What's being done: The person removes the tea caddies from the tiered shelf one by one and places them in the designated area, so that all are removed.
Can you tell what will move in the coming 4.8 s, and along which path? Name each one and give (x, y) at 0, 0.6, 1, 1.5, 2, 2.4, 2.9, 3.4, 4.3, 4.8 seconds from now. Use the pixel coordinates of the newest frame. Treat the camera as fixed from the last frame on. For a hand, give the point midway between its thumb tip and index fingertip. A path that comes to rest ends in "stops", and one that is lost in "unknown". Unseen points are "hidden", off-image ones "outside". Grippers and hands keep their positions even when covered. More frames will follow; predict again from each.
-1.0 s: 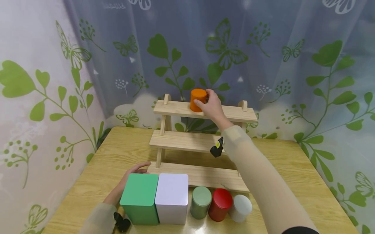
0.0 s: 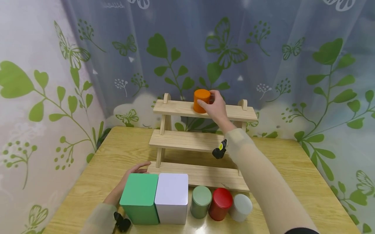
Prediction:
orange cylindrical tea caddy: (202, 101) (202, 103) (203, 106) (208, 112) (211, 116) (214, 122) (217, 130) (223, 138) (237, 148) (245, 154)
right hand: (202, 98) (202, 100) (204, 103) (209, 109) (213, 113) (215, 119) (219, 127) (225, 135) (239, 145) (247, 152)

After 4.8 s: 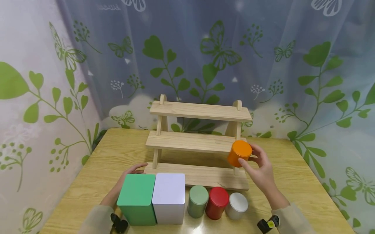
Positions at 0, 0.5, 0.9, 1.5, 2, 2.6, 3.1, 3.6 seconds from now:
orange cylindrical tea caddy: (240, 153) (249, 163) (256, 171) (263, 187) (261, 198) (260, 205) (259, 206) (258, 207)
right hand: (242, 151) (251, 160) (259, 168) (266, 182) (264, 191) (262, 196) (260, 197) (259, 200)

